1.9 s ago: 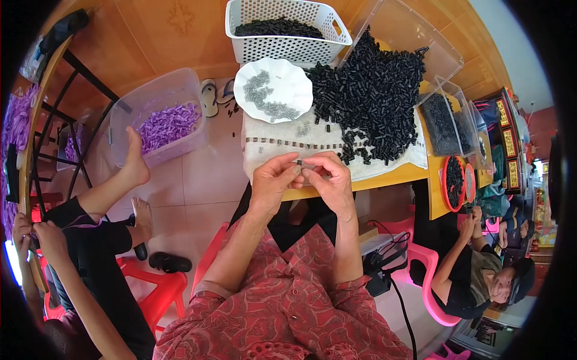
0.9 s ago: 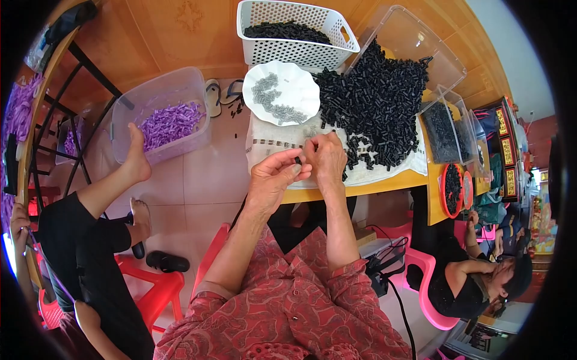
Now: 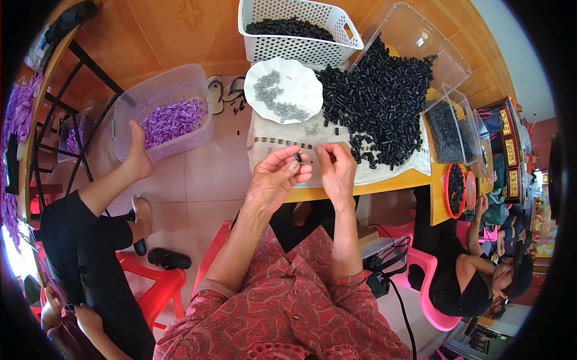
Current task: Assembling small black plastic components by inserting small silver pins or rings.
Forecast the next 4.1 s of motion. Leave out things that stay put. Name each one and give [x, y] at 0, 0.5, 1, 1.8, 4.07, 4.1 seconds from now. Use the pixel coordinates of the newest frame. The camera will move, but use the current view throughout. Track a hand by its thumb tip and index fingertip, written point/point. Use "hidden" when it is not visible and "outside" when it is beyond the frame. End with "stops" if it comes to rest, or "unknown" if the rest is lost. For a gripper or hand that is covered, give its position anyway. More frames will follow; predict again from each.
black plastic barrel: [298, 157] [301, 162] [307, 167] [317, 176] stops
left hand: [293, 164]/[297, 147] [294, 167]/[299, 152] [300, 170]/[304, 157] [308, 175]/[315, 170] [311, 173]/[318, 166] [312, 173]/[318, 166]
right hand: [321, 149]/[321, 149] [313, 174]/[314, 173] [314, 174]/[316, 175] [319, 182]/[325, 186] [360, 166]/[359, 160] [360, 166]/[359, 159]

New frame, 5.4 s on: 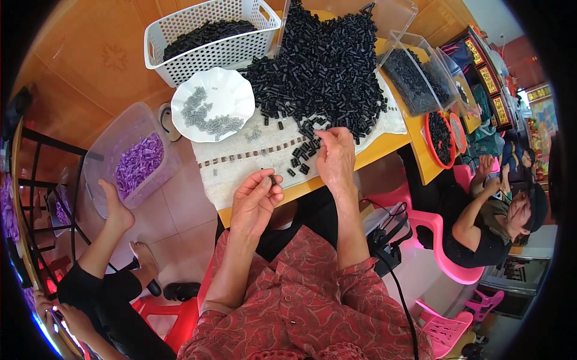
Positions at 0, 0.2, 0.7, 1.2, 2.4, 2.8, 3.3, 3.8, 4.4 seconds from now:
black plastic plunger: hidden hidden hidden hidden [290, 182] [285, 185] [281, 189] stops
right hand: [326, 147]/[319, 136] [325, 148]/[316, 137] [327, 148]/[325, 142] [318, 143]/[316, 137] [295, 189]/[294, 177] [293, 191]/[291, 180] [287, 195]/[286, 187] stops

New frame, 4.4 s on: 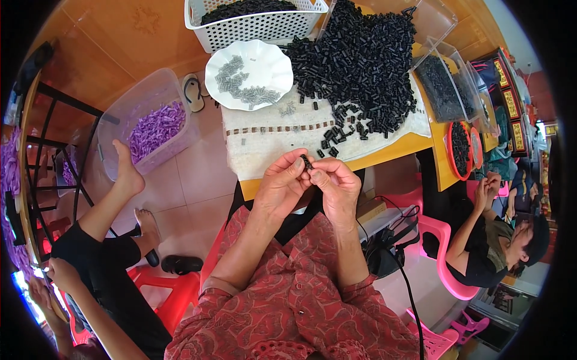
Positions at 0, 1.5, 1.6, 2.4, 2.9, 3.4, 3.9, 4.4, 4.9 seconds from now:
black plastic barrel: [306, 161] [307, 166] [308, 167] [316, 169] [315, 170] [313, 173] [312, 174] [314, 176] [315, 179]
left hand: [297, 161]/[302, 151] [299, 167]/[304, 153] [300, 168]/[306, 151] [315, 185]/[317, 154] [314, 185]/[313, 157] [306, 173]/[313, 152] [306, 172]/[312, 151] [317, 195]/[319, 159] [316, 186]/[318, 160]
right hand: [314, 173]/[314, 165] [311, 174]/[321, 167] [311, 174]/[323, 159] [311, 177]/[322, 160] [312, 175]/[322, 166] [308, 185]/[320, 167] [304, 185]/[316, 165] [308, 183]/[320, 170] [312, 178]/[321, 171]

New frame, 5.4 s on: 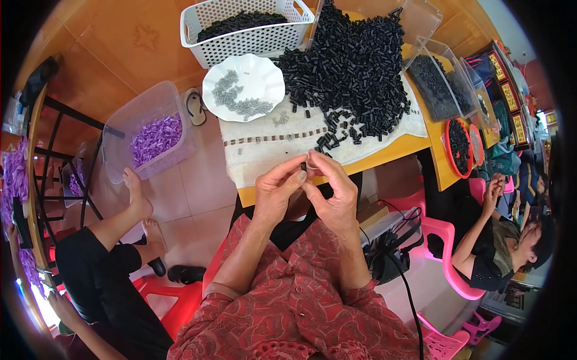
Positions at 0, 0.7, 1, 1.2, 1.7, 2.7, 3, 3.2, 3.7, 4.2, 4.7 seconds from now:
black plastic barrel: [304, 167] [299, 170] [297, 176] [293, 174] [283, 156] hidden hidden hidden hidden hidden hidden
small black plastic piece: hidden hidden hidden hidden hidden hidden hidden hidden hidden [344, 125] [357, 128]
left hand: [302, 176]/[302, 154] [298, 179]/[299, 160] [297, 185]/[297, 163] [292, 183]/[295, 161] [282, 164]/[287, 152] [245, 66]/[250, 65] [258, 138]/[263, 129] [277, 153]/[281, 145] [290, 162]/[296, 155] [295, 167]/[302, 160] [294, 166]/[302, 160]
right hand: [308, 181]/[312, 160] [320, 183]/[318, 177] [313, 189]/[315, 180] [313, 189]/[310, 182] [316, 189]/[312, 181] [308, 195]/[306, 187] [298, 195]/[297, 190] [306, 193]/[307, 188] [350, 159]/[352, 155] [344, 131]/[350, 131] [355, 133]/[356, 134]

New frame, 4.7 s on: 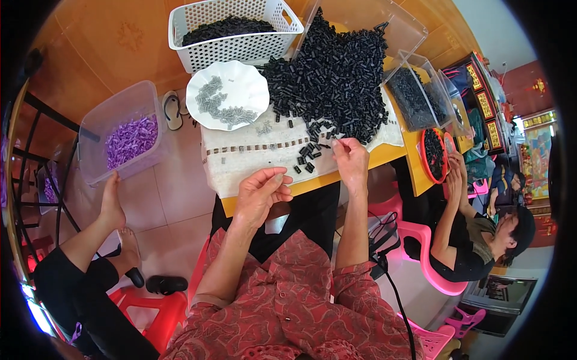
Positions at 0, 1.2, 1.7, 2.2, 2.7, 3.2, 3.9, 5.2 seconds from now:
small black plastic piece: [337, 138] [279, 170] hidden hidden hidden [307, 181] [313, 181] [305, 182]
left hand: [278, 176]/[285, 169] [275, 172]/[279, 164] [185, 169]/[188, 168] [185, 130]/[186, 130] [213, 144]/[213, 139] [290, 153]/[290, 148] [278, 126]/[280, 122] [258, 154]/[260, 150]
right hand: [335, 143]/[337, 144] [285, 172]/[285, 167] [273, 189]/[272, 183] [278, 193]/[280, 187] [287, 190]/[286, 182] [305, 188]/[306, 182] [310, 187]/[312, 180] [303, 188]/[305, 180]

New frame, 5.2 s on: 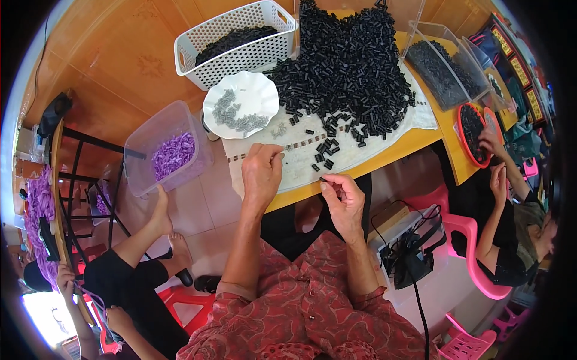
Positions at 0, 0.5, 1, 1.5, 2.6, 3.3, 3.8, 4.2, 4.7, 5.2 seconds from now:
small black plastic piece: [323, 180] [321, 172] [343, 144] stops
small silver spring: hidden hidden hidden hidden [297, 165] [297, 178] [302, 177] [307, 175] [313, 174] [312, 175]
black plastic barrel: [309, 131] [309, 131] [309, 131] [309, 131] [309, 131] [309, 131] [310, 132] [308, 136] [306, 170] [305, 175]
left hand: [276, 156]/[278, 152] [288, 147]/[285, 143] [279, 148]/[280, 145] [284, 153]/[282, 151] [288, 164]/[291, 157] [289, 172]/[292, 171] [303, 139]/[304, 132] [304, 142]/[309, 133] [304, 176]/[305, 164] [305, 182]/[307, 170]
right hand: [325, 185]/[326, 177] [327, 179]/[327, 172] [347, 150]/[348, 143] [350, 154]/[354, 144] [307, 170]/[308, 163] [302, 178]/[307, 177] [327, 174]/[329, 174] [326, 176]/[330, 175] [321, 176]/[321, 175] [317, 177]/[317, 176]

